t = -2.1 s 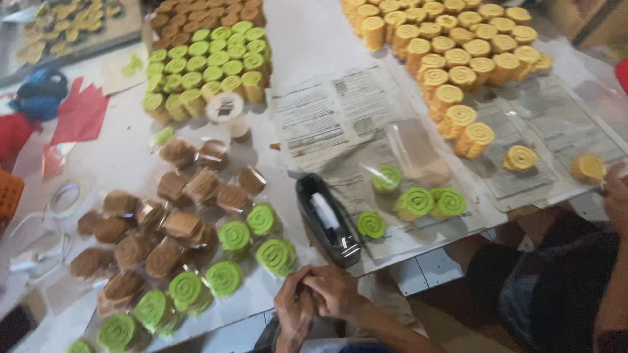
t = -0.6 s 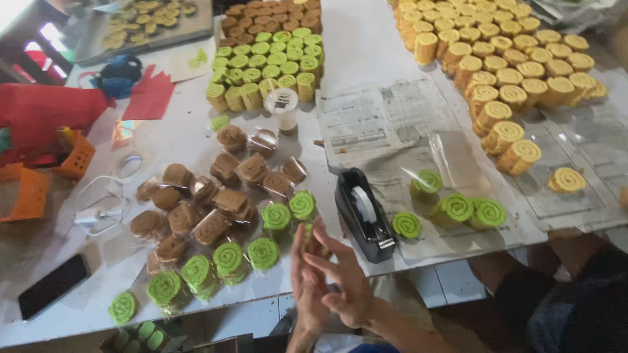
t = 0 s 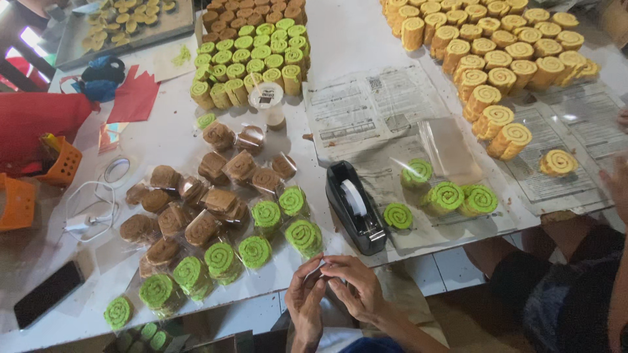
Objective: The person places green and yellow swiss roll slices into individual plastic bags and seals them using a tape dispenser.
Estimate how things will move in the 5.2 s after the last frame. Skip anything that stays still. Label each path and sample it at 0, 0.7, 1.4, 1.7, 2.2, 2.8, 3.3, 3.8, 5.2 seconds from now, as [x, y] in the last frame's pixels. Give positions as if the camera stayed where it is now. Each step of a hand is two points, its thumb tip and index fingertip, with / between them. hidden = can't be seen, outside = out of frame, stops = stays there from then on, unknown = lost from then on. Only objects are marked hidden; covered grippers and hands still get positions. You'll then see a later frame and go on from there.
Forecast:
green swiss roll slice: [397, 216] [397, 216] [397, 216] [397, 216] [399, 215] [334, 258] [327, 248] [326, 250] [352, 276]
clear plastic bag: hidden hidden [434, 139] [327, 247] [341, 269] [331, 261] [326, 254] [328, 245] [354, 272]
left hand: [322, 282]/[318, 265] [310, 282]/[307, 271] [331, 288]/[331, 275] [356, 280]/[342, 246] [332, 266]/[329, 249] [328, 262]/[322, 223] [317, 250]/[312, 219] [331, 263]/[317, 223] [345, 276]/[339, 250]
right hand: [333, 282]/[323, 271] [442, 194]/[439, 182] [433, 167]/[423, 152] [352, 278]/[328, 258] [404, 232]/[389, 206] [349, 260]/[331, 245] [339, 288]/[331, 281] [340, 253]/[343, 205] [371, 229]/[374, 231]

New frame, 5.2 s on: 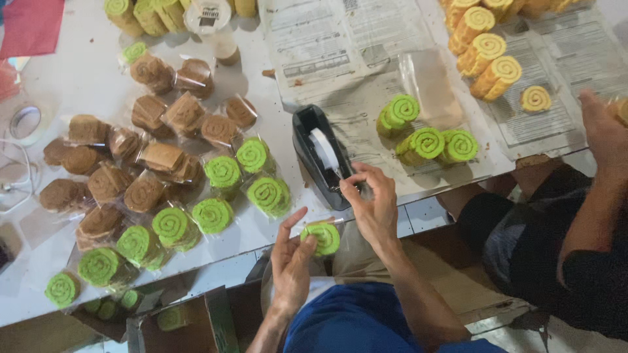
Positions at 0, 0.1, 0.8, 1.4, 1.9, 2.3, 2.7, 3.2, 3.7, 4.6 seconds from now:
green swiss roll slice: [321, 238] [324, 243] [304, 230] [245, 246] [240, 253] [256, 238] [300, 205] stops
green swiss roll slice: [403, 108] [403, 108] [403, 108] [403, 108] [403, 108] [403, 108] [403, 108] [403, 108] [402, 112] [322, 228]
stack of bagged green slices: [268, 194] [268, 194] [268, 194] [268, 194] [248, 186] stops
clear plastic bag: [323, 234] [326, 239] [305, 228] [245, 244] [241, 251] [257, 237] [300, 205] stops
clear plastic bag: hidden hidden hidden hidden hidden hidden hidden [455, 90] [334, 242] [323, 234]
left hand: [313, 238]/[307, 210] [317, 240]/[310, 212] [296, 237]/[281, 215] [236, 252]/[213, 237] [227, 260]/[204, 246] [261, 274]/[235, 238] [314, 241]/[319, 211] [327, 258]/[327, 229] [321, 232]/[326, 230] [320, 230]/[314, 199]
right hand: [342, 185]/[345, 186] [344, 184]/[345, 187] [353, 220]/[354, 223] [297, 239]/[296, 221] [273, 205]/[251, 181] [285, 231]/[282, 200] [445, 120]/[442, 104] [470, 83]/[468, 81] [422, 128]/[381, 108] [332, 270]/[325, 256]

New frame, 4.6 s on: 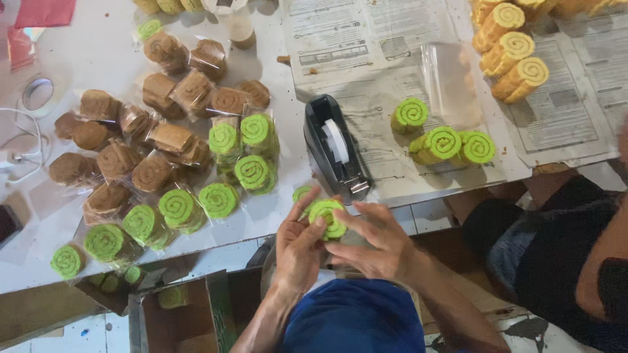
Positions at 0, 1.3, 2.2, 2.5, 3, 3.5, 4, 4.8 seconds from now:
green swiss roll slice: [327, 218] [324, 227] [309, 224] [313, 223] [327, 228] [300, 206] [304, 196] [304, 196]
clear plastic bag: [327, 225] [328, 223] [312, 222] [315, 222] [327, 226] [300, 206] [304, 196] [304, 196]
left hand: [324, 220]/[320, 189] [314, 229]/[311, 197] [300, 226]/[289, 198] [303, 224]/[293, 197] [316, 236]/[296, 209] [299, 213]/[290, 184] [301, 236]/[299, 202] [312, 216]/[319, 198]
right hand: [333, 261]/[328, 246] [381, 230]/[383, 197] [370, 192]/[367, 195] [371, 211]/[373, 210] [337, 246]/[351, 220] [345, 210]/[380, 180] [408, 140]/[412, 151] [334, 270]/[334, 231]

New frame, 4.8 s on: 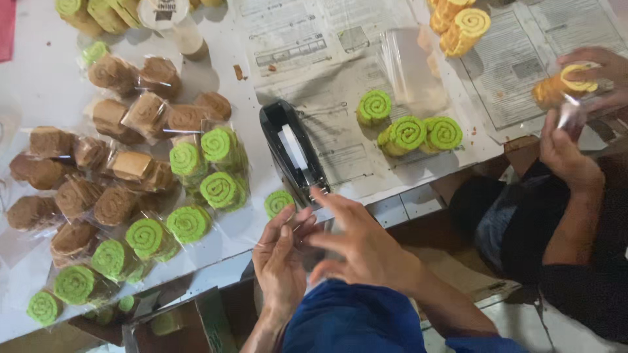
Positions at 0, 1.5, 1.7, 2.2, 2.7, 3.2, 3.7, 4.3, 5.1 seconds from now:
green swiss roll slice: [374, 105] [381, 97] [345, 191] [300, 244] [308, 248] [309, 258] [302, 259] [296, 241] [280, 204]
clear plastic bag: [299, 240] [309, 251] [306, 247] [304, 252] [310, 246] [307, 254] [304, 255] [295, 239] [279, 206]
left hand: [287, 229]/[293, 209] [296, 241]/[298, 224] [290, 234]/[290, 213] [297, 248]/[288, 213] [313, 264]/[304, 222] [317, 268]/[308, 222] [290, 254]/[285, 222] [288, 251]/[268, 230] [304, 239]/[287, 218]
right hand: [311, 285]/[310, 243] [381, 114]/[367, 95] [351, 213]/[337, 187] [351, 244]/[329, 230] [317, 253]/[333, 193] [338, 297]/[328, 281] [312, 193]/[315, 185] [320, 249]/[320, 257] [423, 96]/[425, 85]

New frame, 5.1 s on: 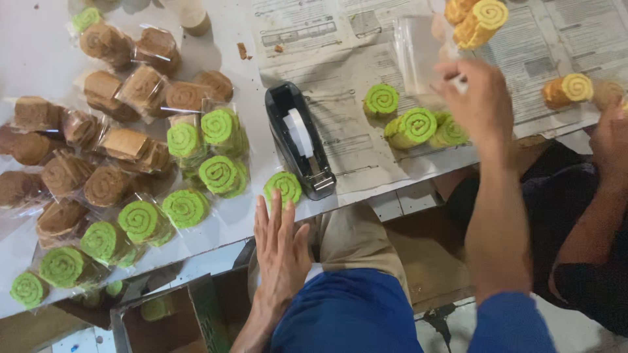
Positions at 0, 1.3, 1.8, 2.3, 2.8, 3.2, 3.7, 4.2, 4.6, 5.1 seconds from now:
green swiss roll slice: [382, 99] [411, 83] [324, 225] [301, 238] [311, 245] [316, 254] [311, 248] [298, 241] [303, 230] [291, 192]
clear plastic bag: hidden [313, 242] [321, 236] [306, 243] [313, 241] [317, 250] [317, 246] [302, 239] [303, 228] [291, 192]
left hand: [305, 227]/[290, 204] [296, 231]/[301, 214] [315, 235]/[317, 199] [304, 243]/[298, 212] [314, 260]/[306, 209] [318, 262]/[309, 213] [303, 246]/[301, 216] [290, 238]/[281, 211] [299, 240]/[285, 218] [302, 209]/[287, 173]
right hand: [435, 85]/[439, 74] [399, 101]/[400, 81] [337, 227]/[316, 215] [344, 248]/[331, 235] [321, 255]/[327, 206] [352, 308]/[340, 293] [337, 193]/[343, 165] [347, 201]/[341, 199] [314, 233]/[336, 248] [360, 216]/[347, 212]

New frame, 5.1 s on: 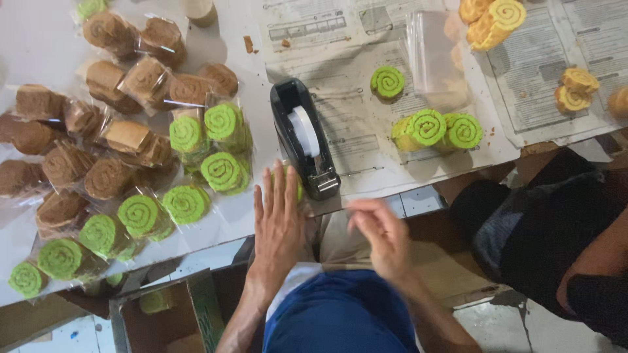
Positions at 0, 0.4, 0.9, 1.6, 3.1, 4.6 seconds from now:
green swiss roll slice: [387, 82] [387, 82] [387, 82] [386, 77] [323, 232] [304, 243]
clear plastic bag: hidden hidden [385, 180] [315, 242] [329, 230] [312, 240]
left hand: [304, 206]/[291, 169] [312, 226]/[292, 200] [323, 260]/[317, 203] [293, 234]/[305, 210] [302, 274]/[320, 209] [290, 240]/[279, 208]
right hand: [363, 216]/[350, 211] [444, 69]/[454, 48] [398, 190]/[383, 175] [386, 91]/[380, 81] [330, 236]/[339, 192] [335, 200]/[337, 201]

